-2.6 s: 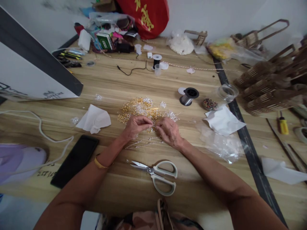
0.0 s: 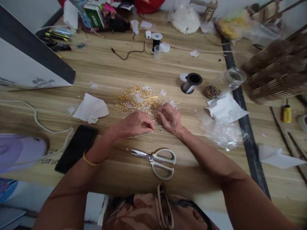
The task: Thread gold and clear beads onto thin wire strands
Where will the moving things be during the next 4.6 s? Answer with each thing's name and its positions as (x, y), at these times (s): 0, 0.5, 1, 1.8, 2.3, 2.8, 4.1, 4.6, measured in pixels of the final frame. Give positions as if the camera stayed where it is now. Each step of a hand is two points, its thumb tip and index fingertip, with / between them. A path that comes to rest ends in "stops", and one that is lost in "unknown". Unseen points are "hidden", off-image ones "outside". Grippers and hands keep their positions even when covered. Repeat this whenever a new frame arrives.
left hand: (153, 130)/(154, 133) (148, 135)/(147, 139) (149, 136)/(147, 139) (152, 116)/(152, 116) stops
right hand: (159, 113)/(158, 114) (158, 113)/(158, 114) (159, 113)/(158, 114) (159, 116)/(158, 116) (156, 120)/(154, 117) stops

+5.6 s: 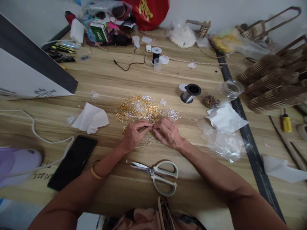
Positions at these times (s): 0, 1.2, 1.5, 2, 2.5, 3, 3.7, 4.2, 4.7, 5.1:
left hand: (152, 128)/(154, 127) (152, 127)/(153, 126) (152, 127)/(153, 127) (152, 128)/(153, 127) (152, 128)/(152, 127) (152, 128)/(152, 126) (152, 127)/(151, 127) (151, 126)/(150, 126) (149, 127)/(149, 127) (147, 125)/(148, 123)

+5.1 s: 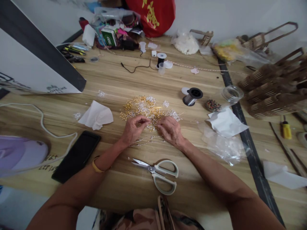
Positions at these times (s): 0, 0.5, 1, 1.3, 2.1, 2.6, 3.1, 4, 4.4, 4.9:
left hand: (151, 123)/(151, 122) (154, 127)/(154, 130) (153, 125)/(152, 128) (145, 117)/(145, 119) (133, 122)/(135, 122) (132, 122)/(133, 124) (139, 122)/(139, 124) (146, 123)/(148, 124) (148, 125)/(150, 124) (145, 119)/(146, 119)

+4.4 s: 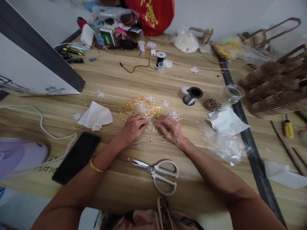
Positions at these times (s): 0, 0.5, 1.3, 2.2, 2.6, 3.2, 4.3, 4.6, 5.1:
left hand: (148, 126)/(149, 124) (144, 120)/(146, 120) (148, 125)/(151, 124) (147, 119)/(147, 121) (152, 120)/(153, 119) (152, 123)/(151, 120) (155, 124)/(154, 122) stops

